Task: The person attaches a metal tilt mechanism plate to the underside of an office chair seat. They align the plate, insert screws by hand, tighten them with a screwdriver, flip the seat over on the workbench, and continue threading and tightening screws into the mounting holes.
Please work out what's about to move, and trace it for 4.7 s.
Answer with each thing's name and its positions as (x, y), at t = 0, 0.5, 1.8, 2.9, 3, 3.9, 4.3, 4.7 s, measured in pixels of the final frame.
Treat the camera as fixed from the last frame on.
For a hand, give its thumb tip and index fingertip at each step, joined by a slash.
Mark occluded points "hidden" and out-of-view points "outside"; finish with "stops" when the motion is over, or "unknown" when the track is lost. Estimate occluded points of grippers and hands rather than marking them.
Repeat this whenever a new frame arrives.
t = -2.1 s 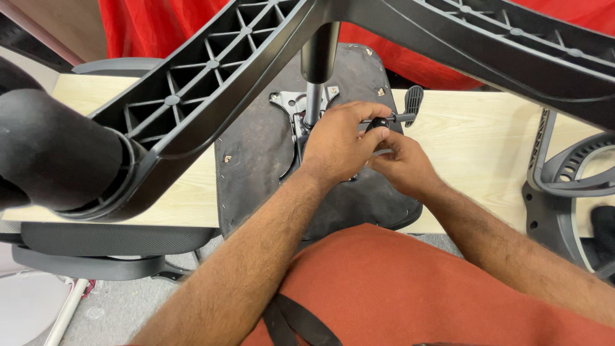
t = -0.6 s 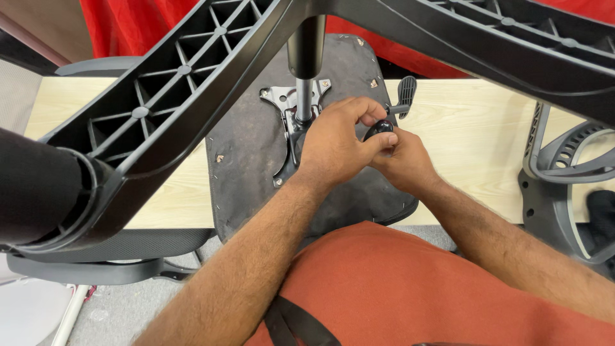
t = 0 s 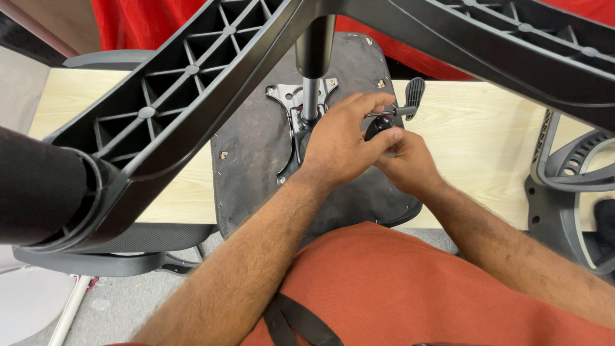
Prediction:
left hand: (396, 133)/(390, 105) (386, 130)/(390, 112) (396, 139)/(384, 124) (380, 127)/(394, 113) (379, 124)/(394, 105) (387, 133)/(385, 105) (381, 130)/(385, 116) (388, 139)/(381, 115)

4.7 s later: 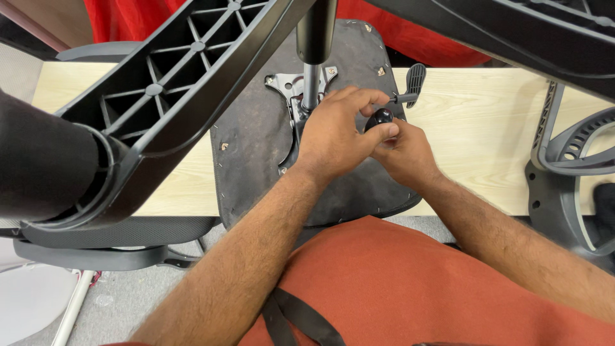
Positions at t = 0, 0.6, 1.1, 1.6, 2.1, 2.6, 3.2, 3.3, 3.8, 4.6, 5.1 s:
left hand: (390, 128)/(383, 104) (382, 117)/(389, 96) (382, 122)/(384, 103) (392, 132)/(381, 108) (382, 123)/(389, 105) (395, 136)/(378, 112) (397, 130)/(392, 102) (400, 135)/(387, 106) (391, 122)/(394, 111) (384, 120)/(391, 110) (390, 133)/(382, 116)
right hand: (367, 144)/(374, 140) (366, 145)/(367, 138) (364, 150)/(366, 128) (369, 142)/(372, 132) (369, 139)/(366, 114) (369, 140)/(375, 121) (369, 149)/(373, 142) (367, 151)/(374, 142) (367, 150)/(366, 133) (364, 150)/(366, 137) (359, 149)/(366, 138)

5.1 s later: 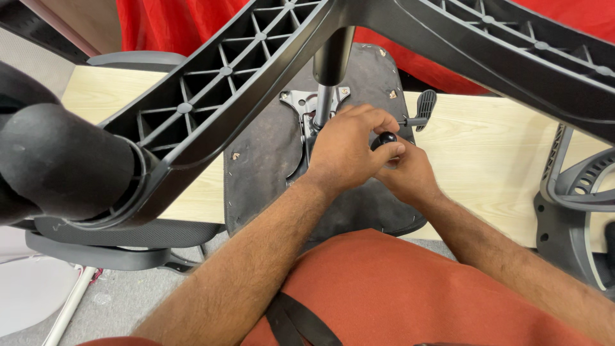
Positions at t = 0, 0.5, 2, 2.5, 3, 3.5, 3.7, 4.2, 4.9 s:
left hand: (400, 149)/(393, 133) (397, 147)/(395, 124) (389, 138)/(398, 123) (397, 151)/(391, 134) (400, 155)/(396, 124) (392, 146)/(399, 131) (396, 147)/(402, 125) (391, 147)/(395, 131) (394, 152)/(395, 133)

